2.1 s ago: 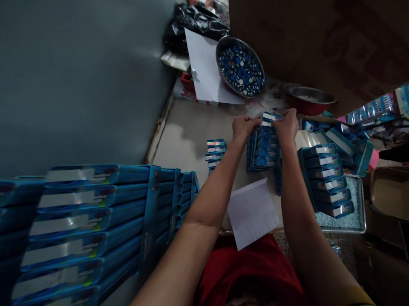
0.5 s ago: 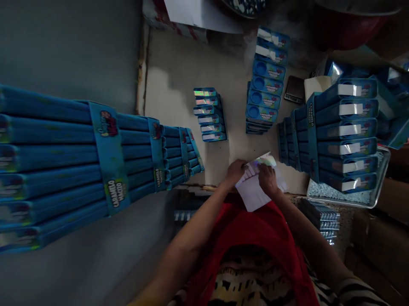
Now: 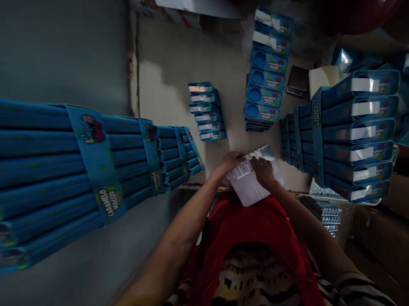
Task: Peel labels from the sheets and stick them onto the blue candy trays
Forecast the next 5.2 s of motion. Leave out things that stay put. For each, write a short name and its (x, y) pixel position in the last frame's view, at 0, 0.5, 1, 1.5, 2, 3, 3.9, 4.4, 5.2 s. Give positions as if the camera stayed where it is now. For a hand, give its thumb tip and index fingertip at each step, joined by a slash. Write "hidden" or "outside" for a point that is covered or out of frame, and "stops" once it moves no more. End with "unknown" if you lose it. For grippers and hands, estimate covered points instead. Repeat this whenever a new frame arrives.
white label sheet: (253, 178) (250, 172) (248, 176) (247, 175) (248, 175) hidden (241, 171) stops
silver label strip: hidden hidden hidden hidden hidden (254, 165) (251, 146) (268, 62) (274, 65)
silver label strip: hidden hidden hidden hidden hidden (266, 175) (265, 170) (278, 92) (286, 87)
right hand: (257, 169)/(250, 162) (253, 161)/(253, 157) (258, 166)/(252, 161) (259, 172)/(251, 167) (257, 168)/(252, 165) (262, 177)/(261, 172) (254, 155)/(265, 157) (284, 64)/(285, 73) (285, 55)/(300, 57)

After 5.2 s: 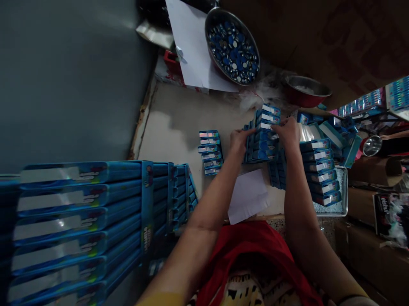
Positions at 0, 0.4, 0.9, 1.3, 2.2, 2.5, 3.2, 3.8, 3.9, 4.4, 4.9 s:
white label sheet: (248, 196) (248, 196) (248, 196) (248, 196) (251, 192) (246, 195) (244, 202) (238, 200) stops
silver label strip: (274, 138) (270, 137) (262, 137) stops
left hand: (254, 127)/(247, 129) (270, 136)/(266, 132) (259, 130)/(252, 136) (256, 129)/(253, 132) (242, 171)/(241, 173) (243, 184)/(239, 180) (241, 178)/(242, 178) (236, 179)/(239, 178) (237, 180)/(240, 178) (236, 182)/(238, 181) (244, 181)/(245, 180)
right hand: (273, 123)/(281, 123) (271, 111)/(281, 121) (267, 129)/(277, 124) (271, 133)/(276, 125) (278, 150)/(279, 145) (261, 184)/(266, 183) (251, 180)/(248, 174) (253, 201)/(252, 197) (253, 197)/(252, 193) (250, 198)/(250, 196) (266, 199)/(266, 188)

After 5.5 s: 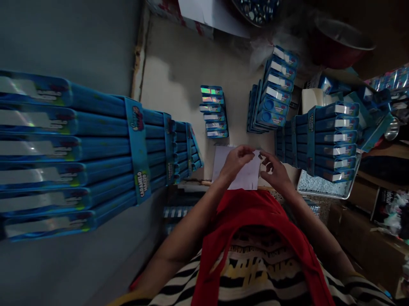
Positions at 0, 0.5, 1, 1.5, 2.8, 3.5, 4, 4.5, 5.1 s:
crumpled silver label: (261, 157) (261, 159) (259, 159) (256, 163) (269, 153) (259, 153) (257, 156) (256, 163) (259, 170)
left hand: (253, 156)/(254, 152) (256, 158)/(256, 156) (256, 158)/(254, 159) (254, 161)/(250, 163) (263, 155)/(263, 153) (257, 154)/(260, 152) (254, 156)/(256, 156) (250, 163)/(251, 164) (251, 170)/(252, 170)
right hand: (264, 174)/(258, 153) (263, 173)/(258, 153) (260, 169)/(257, 157) (258, 165)/(255, 162) (268, 151)/(271, 150) (261, 153)/(262, 152) (260, 155)/(257, 157) (259, 167)/(249, 172) (261, 181)/(251, 187)

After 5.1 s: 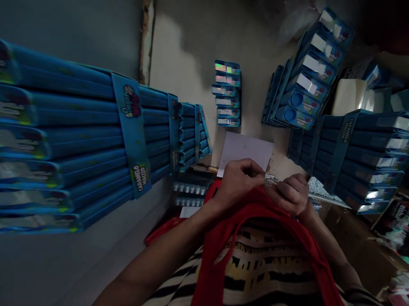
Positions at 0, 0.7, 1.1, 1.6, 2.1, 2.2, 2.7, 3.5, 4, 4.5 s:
white label sheet: (245, 156) (245, 156) (245, 156) (245, 156) (245, 156) (245, 156) (245, 156) (244, 166) stops
crumpled silver label: (270, 178) (272, 168) (271, 163) (271, 159) (243, 153) (243, 151) (244, 151) hidden hidden hidden
left hand: (261, 176)/(263, 177) (266, 172)/(267, 157) (269, 160)/(267, 159) (253, 156)/(252, 153) (228, 161)/(226, 158) (234, 157)/(234, 155) (242, 150)/(242, 148) (262, 155)/(262, 149) (261, 151)/(262, 150) (258, 146)/(258, 146)
right hand: (270, 191)/(259, 197) (269, 161)/(268, 159) (273, 161)/(264, 157) (271, 163)/(270, 149) (245, 161)/(248, 148) (247, 159)/(249, 149) (257, 166)/(261, 158) (266, 167)/(261, 163) (267, 155)/(264, 147) (264, 168)/(264, 166)

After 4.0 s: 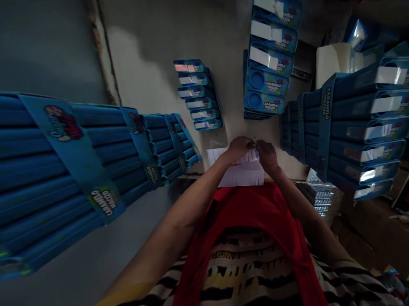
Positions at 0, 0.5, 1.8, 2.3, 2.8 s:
white label sheet: (238, 167) (235, 166) (227, 162) stops
silver label strip: hidden (257, 159) (259, 80) (273, 85) (260, 74)
left hand: (253, 147)/(255, 146) (248, 142)/(250, 142) (248, 69)/(242, 79) (255, 80)/(241, 83) (262, 128)/(258, 128)
right hand: (259, 150)/(256, 143) (259, 164)/(258, 162) (277, 79)/(280, 93) (284, 73)/(306, 85) (300, 44)/(306, 87)

